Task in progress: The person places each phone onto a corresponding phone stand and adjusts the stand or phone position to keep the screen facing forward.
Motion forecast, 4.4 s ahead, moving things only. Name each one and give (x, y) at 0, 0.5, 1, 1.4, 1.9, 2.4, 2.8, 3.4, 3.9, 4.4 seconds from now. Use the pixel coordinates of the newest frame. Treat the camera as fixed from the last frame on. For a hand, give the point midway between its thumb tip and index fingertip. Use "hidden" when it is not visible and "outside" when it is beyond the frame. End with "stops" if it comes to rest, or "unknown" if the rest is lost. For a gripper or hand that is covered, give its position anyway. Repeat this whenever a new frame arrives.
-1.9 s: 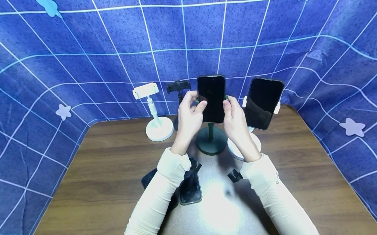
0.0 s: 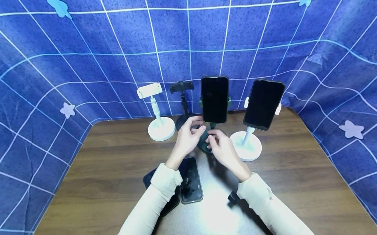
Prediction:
black phone stand: (184, 105) (184, 105) (184, 105) (184, 105) (186, 103) (186, 102) (186, 104) (184, 108) (184, 112) (181, 118)
left hand: (199, 121) (178, 115) (172, 104) (170, 94) (171, 89) (169, 87) (169, 89) (168, 93) (167, 97) (164, 103)
right hand: (205, 134) (189, 132) (185, 127) (183, 120) (182, 113) (181, 113) (181, 116) (181, 120) (179, 124) (177, 129)

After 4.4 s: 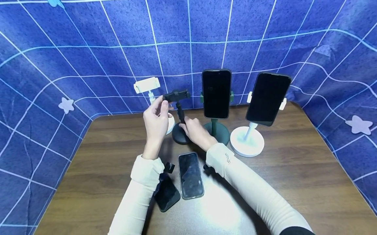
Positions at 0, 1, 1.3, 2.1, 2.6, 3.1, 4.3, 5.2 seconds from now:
black phone stand: (181, 114) (180, 122) stops
left hand: (163, 98) (162, 107) (162, 108) (161, 110) (163, 120) (177, 142) (184, 193) (187, 189)
right hand: (178, 125) (177, 132) (177, 133) (177, 134) (182, 138) (187, 144) (189, 153) (190, 150)

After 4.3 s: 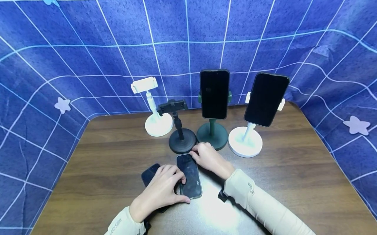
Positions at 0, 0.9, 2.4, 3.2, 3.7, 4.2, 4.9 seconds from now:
smartphone in a clear bluish case: (190, 176) (191, 175) (201, 160) (204, 152) (195, 142) (195, 130) (197, 124)
left hand: (182, 194) (185, 190) (190, 161) (196, 161) (190, 153) (190, 142) (189, 135)
right hand: (187, 154) (188, 151) (202, 135) (202, 130) (194, 139) (197, 141) (202, 144)

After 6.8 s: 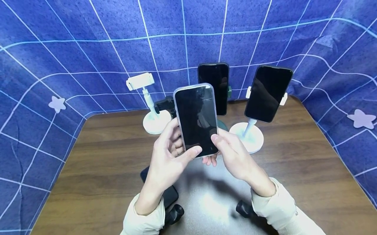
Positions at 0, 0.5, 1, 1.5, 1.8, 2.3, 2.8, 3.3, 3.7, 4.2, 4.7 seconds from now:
smartphone in a clear bluish case: (197, 121) (194, 118) (203, 109) (209, 106) (196, 115) (193, 120) (190, 119) (191, 121) (189, 123) (187, 125) (192, 120)
left hand: (190, 133) (189, 130) (196, 132) (185, 129) (177, 128) (174, 128) (173, 127) (175, 130) (175, 130) (175, 130) (176, 126)
right hand: (203, 140) (202, 139) (211, 135) (214, 130) (208, 139) (207, 146) (204, 142) (209, 134) (206, 136) (203, 140) (202, 135)

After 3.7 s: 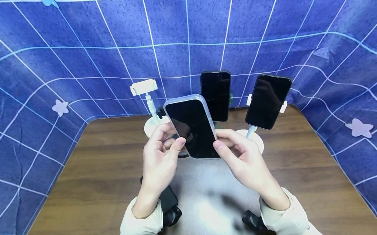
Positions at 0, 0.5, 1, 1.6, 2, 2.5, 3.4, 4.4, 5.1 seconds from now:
black phone stand: (161, 112) (161, 112) (161, 112) (161, 112) (161, 112) (161, 112) (161, 112) (180, 137) (179, 138)
smartphone in a clear bluish case: (193, 127) (190, 129) (195, 124) (190, 116) (187, 113) (180, 109) (171, 107) (169, 109) (168, 111)
left hand: (178, 134) (178, 134) (180, 130) (159, 121) (145, 111) (149, 104) (162, 107) (158, 114) (158, 111)
right hand: (209, 140) (205, 144) (205, 139) (198, 129) (194, 124) (183, 120) (181, 117) (180, 114) (177, 112)

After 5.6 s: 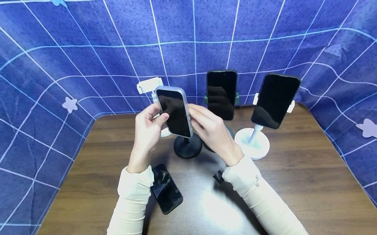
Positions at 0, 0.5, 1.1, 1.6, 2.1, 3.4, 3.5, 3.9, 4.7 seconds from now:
smartphone in a clear bluish case: (175, 112) (175, 111) (175, 111) (176, 111) (176, 107) (179, 105) stops
right hand: (183, 114) (186, 115) (188, 115) (189, 113) (189, 109) (191, 104) stops

